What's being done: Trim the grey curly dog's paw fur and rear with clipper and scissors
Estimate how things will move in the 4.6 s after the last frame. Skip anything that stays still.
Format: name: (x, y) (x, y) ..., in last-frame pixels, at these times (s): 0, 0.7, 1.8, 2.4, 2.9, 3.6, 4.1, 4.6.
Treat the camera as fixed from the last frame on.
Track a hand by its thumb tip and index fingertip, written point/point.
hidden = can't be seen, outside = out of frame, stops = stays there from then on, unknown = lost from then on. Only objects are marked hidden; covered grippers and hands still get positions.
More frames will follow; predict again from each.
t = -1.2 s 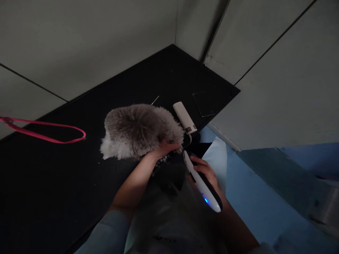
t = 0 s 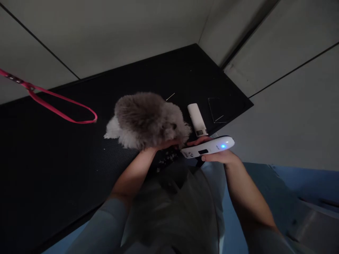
white and black pet clipper: (208, 147) (213, 170) (199, 197) (209, 187) (215, 173) (212, 189) (203, 185) (209, 190)
right hand: (205, 161)/(197, 146) (213, 167)/(200, 164) (188, 183)/(194, 180) (192, 178)/(198, 171) (202, 170)/(207, 162) (197, 178)/(207, 175) (191, 177)/(203, 172) (198, 185)/(207, 174)

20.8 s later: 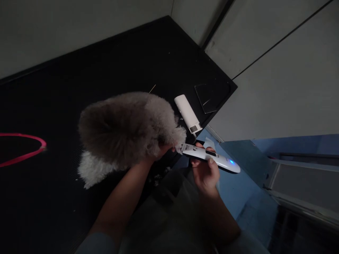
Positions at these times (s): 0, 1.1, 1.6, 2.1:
white and black pet clipper: (211, 157) (213, 165) (212, 164) (211, 175)
right hand: (210, 157)/(208, 150) (215, 164)/(211, 156) (217, 162)/(208, 157) (210, 177)/(212, 165)

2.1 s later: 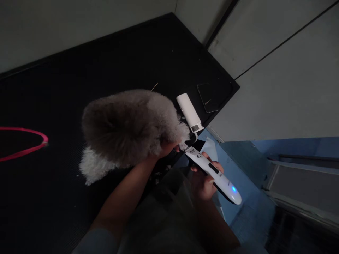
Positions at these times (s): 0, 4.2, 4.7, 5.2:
white and black pet clipper: (213, 174) (197, 174) (197, 175) (201, 172)
right hand: (212, 176)/(213, 164) (185, 172)/(200, 164) (182, 173)/(195, 163) (200, 170)/(191, 162)

